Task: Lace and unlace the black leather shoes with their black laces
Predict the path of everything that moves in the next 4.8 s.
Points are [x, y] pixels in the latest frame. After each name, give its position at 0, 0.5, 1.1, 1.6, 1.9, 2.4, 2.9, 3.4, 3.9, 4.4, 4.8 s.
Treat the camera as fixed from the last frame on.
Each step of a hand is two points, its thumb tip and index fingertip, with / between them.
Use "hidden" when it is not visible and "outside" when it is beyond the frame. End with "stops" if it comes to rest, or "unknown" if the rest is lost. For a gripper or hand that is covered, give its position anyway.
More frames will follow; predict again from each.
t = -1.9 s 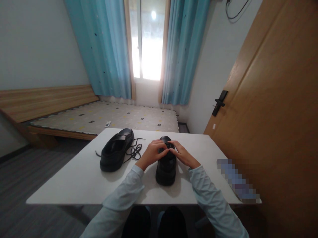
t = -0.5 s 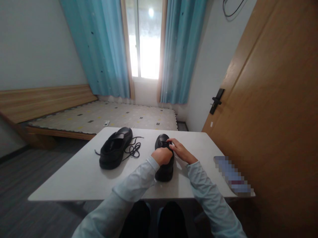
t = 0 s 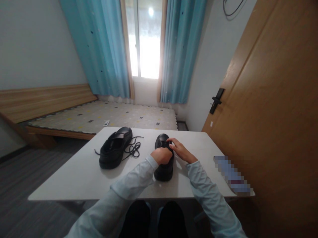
gray insole: hidden hidden hidden [169, 148] [169, 149] [167, 154] [163, 154] [165, 153] [159, 151] [147, 156] [156, 153]
left hand: [166, 157]/[167, 156] [167, 150]/[168, 151] [167, 151]/[167, 149] [167, 154]/[170, 149] [168, 156]/[170, 154] [163, 155]/[165, 155] [157, 156]/[161, 155] [160, 156]/[165, 153] [152, 159]/[161, 155] [132, 169]/[139, 169] [139, 176]/[145, 178]
right hand: [169, 145]/[166, 142] [169, 145]/[166, 141] [169, 145]/[166, 141] [170, 145]/[166, 141] [169, 145]/[166, 141] [168, 146]/[166, 142] [167, 151]/[164, 143] [163, 159]/[163, 147] [164, 153]/[165, 148] [168, 149]/[168, 148] [174, 142]/[172, 141]

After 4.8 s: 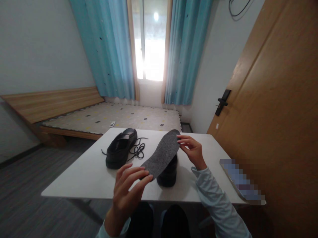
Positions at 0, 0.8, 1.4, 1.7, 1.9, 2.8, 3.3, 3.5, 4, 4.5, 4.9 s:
black leather shoe: [168, 169] [169, 162] [169, 162] [170, 162] [169, 157] [165, 155] [149, 146] [143, 145] [140, 145] stops
gray insole: [162, 155] [141, 149] [141, 147] [140, 151] [140, 151] [140, 151] hidden hidden hidden hidden hidden
left hand: [146, 178]/[152, 179] [138, 160]/[147, 155] [147, 163]/[145, 157] [165, 161]/[164, 153] [177, 175]/[175, 159] [163, 170]/[169, 160] [147, 158]/[151, 151] [142, 158]/[145, 151] [139, 158]/[141, 149] [138, 157]/[140, 149] [136, 157]/[138, 148]
right hand: [180, 145]/[178, 143] [173, 151]/[168, 146] [172, 150]/[168, 147] [171, 150]/[168, 147] [172, 149]/[169, 146] [177, 141]/[174, 142] [176, 142]/[174, 143] stops

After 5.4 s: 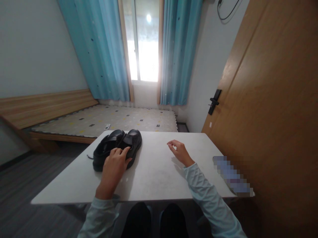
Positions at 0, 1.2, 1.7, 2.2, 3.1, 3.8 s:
black leather shoe: [129, 148] [129, 147] [129, 147] [131, 147] [132, 147] [153, 146]
left hand: [129, 158]/[129, 148] [164, 162]/[168, 160] [146, 152]/[147, 146] [130, 155]/[129, 149] [131, 154]/[135, 146] [154, 161]/[158, 152]
right hand: [168, 144]/[167, 146] [168, 154]/[164, 155] [169, 154]/[165, 154] [169, 154]/[165, 155] [169, 154]/[166, 155] [172, 145]/[170, 145]

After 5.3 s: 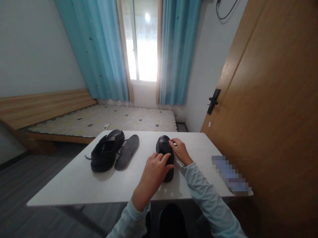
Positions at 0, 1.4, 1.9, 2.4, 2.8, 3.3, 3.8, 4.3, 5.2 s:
black leather shoe: [165, 156] [164, 159] [164, 159] [169, 168] [169, 168] [169, 168] [169, 168] [169, 163] [168, 163]
gray insole: [127, 152] [129, 144] [154, 133] [164, 141] [163, 146] [161, 154] [158, 161] [157, 168] [150, 175]
left hand: [170, 165]/[170, 155] [131, 145]/[133, 142] [153, 143]/[156, 140] [169, 150]/[170, 149] [174, 156]/[177, 154] [163, 135]/[167, 131] [160, 134]/[166, 129] [157, 136]/[160, 136] [163, 147]/[168, 144]
right hand: [170, 142]/[168, 143] [166, 142]/[166, 142] [166, 143]/[163, 141] [172, 138]/[167, 140] [173, 138]/[170, 142] [168, 141]/[164, 144] [165, 145]/[160, 147] [166, 145]/[162, 142] [166, 148]/[164, 147]

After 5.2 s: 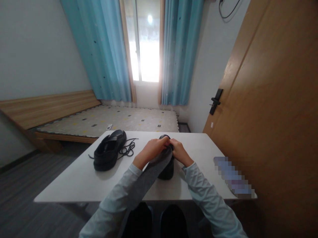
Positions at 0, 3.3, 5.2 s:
gray insole: [150, 175] [169, 159] hidden
left hand: [164, 147]/[169, 144] [173, 149]/[179, 144] [174, 154]/[172, 153]

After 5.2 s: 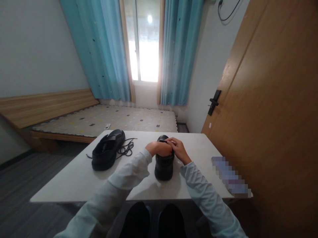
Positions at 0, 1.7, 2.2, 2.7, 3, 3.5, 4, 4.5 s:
black shoelace: [126, 150] [126, 150] [126, 150] [128, 151] [129, 151] [149, 156] [145, 155] [145, 155]

